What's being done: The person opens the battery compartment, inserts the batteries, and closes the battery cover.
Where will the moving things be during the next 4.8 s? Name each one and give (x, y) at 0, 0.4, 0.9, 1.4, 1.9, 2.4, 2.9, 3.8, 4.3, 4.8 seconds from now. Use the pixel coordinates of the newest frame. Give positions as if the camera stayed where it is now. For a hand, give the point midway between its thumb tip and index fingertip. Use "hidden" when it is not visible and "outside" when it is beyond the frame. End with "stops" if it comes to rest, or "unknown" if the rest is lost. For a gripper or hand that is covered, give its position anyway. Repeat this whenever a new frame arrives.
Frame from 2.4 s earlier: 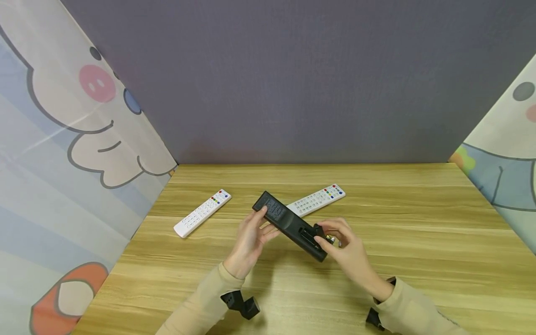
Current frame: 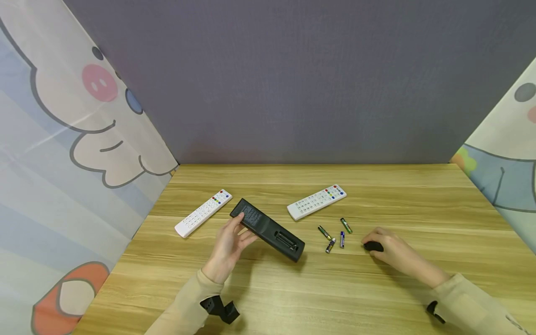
black remote control: (268, 230) (268, 230) (268, 230) (270, 231) (272, 232) (273, 234) (274, 234) (275, 235) stops
green battery: (347, 225) (347, 225) (347, 225) (347, 225) (347, 225) (347, 225) (346, 226) (347, 224) (342, 224) (336, 228)
right hand: (371, 253) (371, 255) (369, 254) (360, 242) (356, 232) (350, 225) (344, 225) (346, 224) (341, 224) (337, 229)

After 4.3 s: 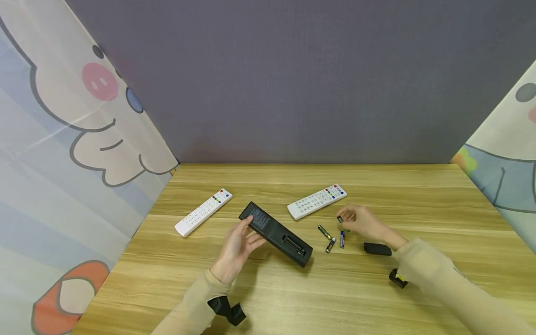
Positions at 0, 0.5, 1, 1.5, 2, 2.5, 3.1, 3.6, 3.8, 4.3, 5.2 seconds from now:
black remote control: (276, 234) (278, 233) (282, 232) (285, 232) stops
green battery: (343, 223) (336, 228) (327, 233) (321, 239) (318, 242) (315, 243) (309, 240) stops
left hand: (251, 219) (253, 218) (257, 217) (259, 217) stops
right hand: (342, 224) (337, 229) (329, 235) (321, 242) (318, 248) (315, 251) (312, 249) (322, 245) (322, 245) (318, 247) (316, 248)

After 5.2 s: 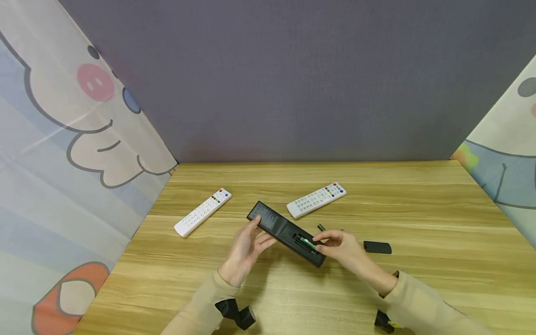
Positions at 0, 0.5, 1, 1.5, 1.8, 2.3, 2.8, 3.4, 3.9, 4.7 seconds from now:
black remote control: (286, 234) (286, 236) (281, 234) (276, 235) stops
green battery: (307, 244) (307, 246) (301, 245) (297, 245) (295, 246) (293, 246) (293, 246) (292, 246) (293, 246) (297, 246)
left hand: (260, 218) (259, 220) (254, 218) (249, 219) (248, 220) (246, 220) (246, 221) (245, 222) (246, 221) (249, 220)
right hand: (315, 248) (316, 250) (326, 243) (337, 234) (343, 232) (345, 233) (343, 235) (344, 238) (347, 239) (340, 230)

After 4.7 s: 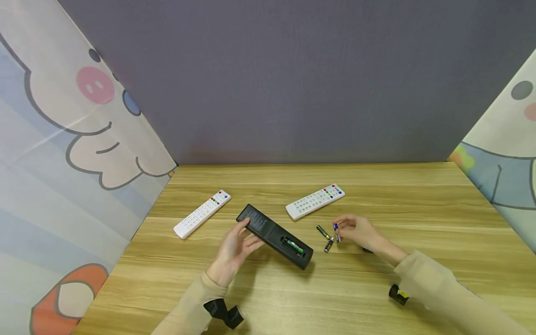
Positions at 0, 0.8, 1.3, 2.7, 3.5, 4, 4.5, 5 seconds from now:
black remote control: (276, 236) (280, 237) (283, 237) (288, 236) stops
green battery: (296, 247) (300, 247) (303, 247) hidden (309, 249) (310, 249) (312, 250) (314, 254)
blue and silver battery: (338, 233) (323, 233) (316, 234) (307, 245) (304, 248) (305, 249) (306, 251) (307, 253)
left hand: (248, 221) (254, 221) (256, 221) (262, 220) stops
right hand: (338, 231) (325, 231) (317, 233) (302, 244) (301, 256) (304, 263) stops

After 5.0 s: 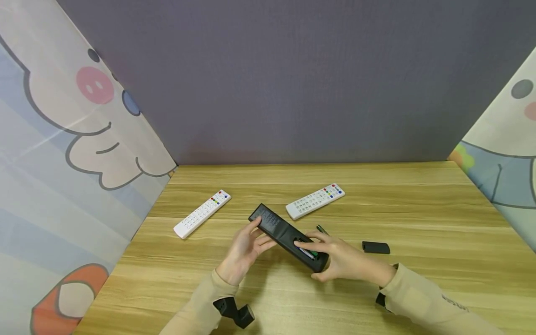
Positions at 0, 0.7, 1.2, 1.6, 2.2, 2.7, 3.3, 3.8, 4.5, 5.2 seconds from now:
black remote control: (288, 237) (287, 236) (284, 235) (280, 235) (274, 235) stops
black battery cover: (376, 248) (376, 248) (376, 248) (376, 248) (376, 248) (376, 248) (374, 248) (373, 247) (370, 244) (360, 241)
green battery: (314, 253) (312, 250) (305, 246) (300, 246) (295, 246) stops
blue and silver battery: (307, 252) (305, 250) (301, 248) (296, 247) (290, 247) stops
left hand: (261, 221) (260, 219) (256, 219) (252, 219) (248, 220) stops
right hand: (304, 265) (305, 261) (318, 257) (338, 252) (358, 249) (368, 249) (370, 253) (371, 253) (368, 249) (358, 244)

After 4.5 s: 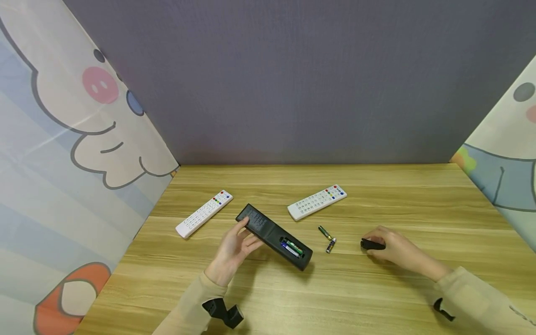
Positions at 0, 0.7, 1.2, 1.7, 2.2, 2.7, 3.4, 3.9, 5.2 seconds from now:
black remote control: (275, 236) (277, 238) (280, 238) (282, 237) (285, 236) (286, 235) stops
black battery cover: (373, 245) (363, 241) (353, 241) (340, 237) (327, 235) (317, 236) (313, 236) (311, 238) (312, 250)
green battery: (296, 248) (297, 248) (300, 248) (303, 249) (306, 247) (307, 246) (305, 241) (303, 239) hidden
blue and silver battery: (291, 250) (292, 251) (296, 251) (298, 250) (301, 249) (303, 248) (303, 246) (303, 245) hidden
left hand: (248, 221) (250, 221) (253, 221) (256, 220) (259, 219) (260, 219) (262, 218) stops
right hand: (370, 250) (360, 246) (353, 246) (341, 241) (327, 240) (316, 241) (312, 241) (310, 244) (301, 255)

